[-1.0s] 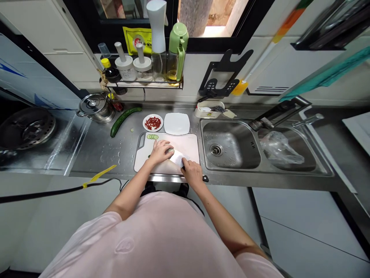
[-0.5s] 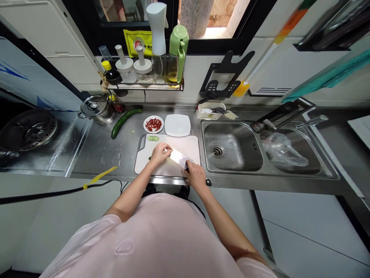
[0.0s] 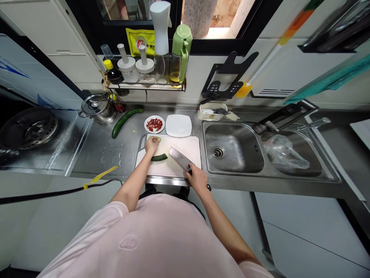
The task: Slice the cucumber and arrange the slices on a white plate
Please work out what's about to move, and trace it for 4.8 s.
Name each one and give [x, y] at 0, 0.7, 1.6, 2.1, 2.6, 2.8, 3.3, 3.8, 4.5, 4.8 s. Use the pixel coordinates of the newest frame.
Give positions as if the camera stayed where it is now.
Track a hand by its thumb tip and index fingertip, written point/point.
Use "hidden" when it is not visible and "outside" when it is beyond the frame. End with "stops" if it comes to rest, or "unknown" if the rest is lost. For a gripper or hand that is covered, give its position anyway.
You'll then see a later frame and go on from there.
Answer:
kitchen knife: [182, 161] [182, 160] [182, 156] [175, 157] [172, 159] [171, 159] [170, 159] [173, 165] [170, 161] [168, 158]
left hand: [159, 140]/[157, 139] [158, 140]/[158, 138] [157, 149]/[157, 147] [163, 156]/[164, 154] [164, 159]/[165, 157] stops
right hand: [189, 172]/[189, 166] [189, 171]/[189, 166] [188, 167]/[187, 167] [181, 166]/[181, 167] [179, 168]/[179, 168] [178, 168]/[178, 169] [177, 168]/[177, 169] [180, 174]/[180, 175] [176, 170]/[176, 171] [175, 167]/[174, 168]

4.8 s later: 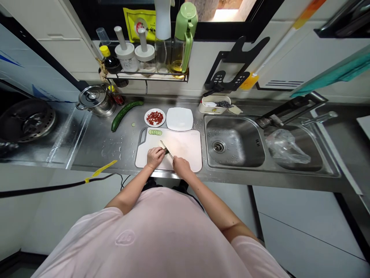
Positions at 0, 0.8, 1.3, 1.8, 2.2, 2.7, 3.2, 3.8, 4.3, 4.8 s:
kitchen knife: [168, 151] [170, 154] [167, 151] [171, 157] [170, 155] [167, 150] [170, 155] [166, 149] [172, 158] [170, 154]

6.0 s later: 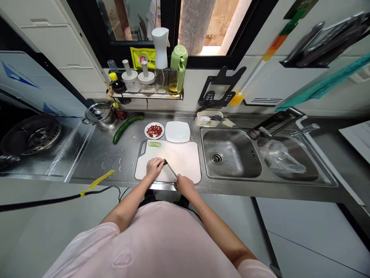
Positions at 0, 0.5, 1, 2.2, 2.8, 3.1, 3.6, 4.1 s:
kitchen knife: [173, 171] [176, 169] [176, 163] [180, 166] stops
cucumber slice: hidden hidden [175, 159] [171, 156] [161, 146] stops
left hand: [163, 162]/[164, 161] [163, 161]/[164, 161] [160, 157]/[161, 156] [170, 156]/[169, 156] [158, 146]/[159, 145] stops
right hand: [179, 180]/[179, 180] [182, 178]/[182, 180] [182, 176]/[183, 168] [185, 176]/[186, 169] stops

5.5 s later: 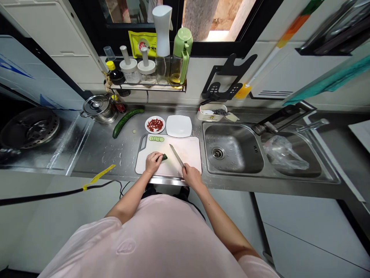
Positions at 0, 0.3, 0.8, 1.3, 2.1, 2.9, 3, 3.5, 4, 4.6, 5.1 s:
kitchen knife: [178, 158] [176, 158] [172, 159] [170, 159] [173, 165] [168, 158] [167, 156] [170, 160] [167, 158] [170, 162] [168, 159]
right hand: [184, 168]/[184, 169] [183, 168]/[183, 169] [179, 169]/[178, 169] [177, 169]/[177, 169] [179, 174]/[179, 175] [175, 167]/[174, 169] [173, 165]/[172, 167] [176, 171]/[176, 171] [173, 166]/[173, 167] [177, 171]/[176, 172] [174, 168]/[173, 169]

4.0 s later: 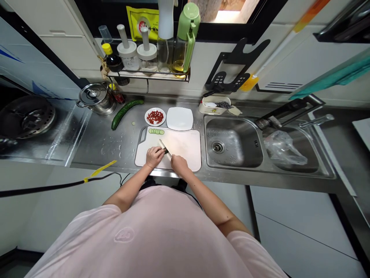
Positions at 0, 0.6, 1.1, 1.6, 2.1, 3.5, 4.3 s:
right hand: [173, 159]/[173, 160] [177, 164]/[176, 165] [174, 161]/[173, 161] [173, 159]/[172, 159] [177, 166]/[176, 166] stops

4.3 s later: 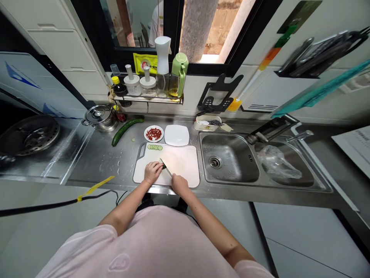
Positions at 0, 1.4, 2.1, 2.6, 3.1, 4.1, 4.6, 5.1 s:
kitchen knife: [168, 170] [176, 176] [177, 176] [179, 171] [180, 171] [178, 167] [173, 166] [170, 168]
cucumber slice: hidden [170, 169] [169, 169] [165, 157] [162, 147] stops
left hand: [161, 168]/[163, 165] [169, 165]/[169, 159] [170, 169]/[169, 168] unknown
right hand: [174, 179]/[173, 179] [177, 185]/[179, 177] [178, 184]/[180, 177] [185, 182]/[186, 176] [185, 181]/[186, 175] [185, 179]/[184, 173] [178, 174]/[179, 176] [176, 176]/[177, 178]

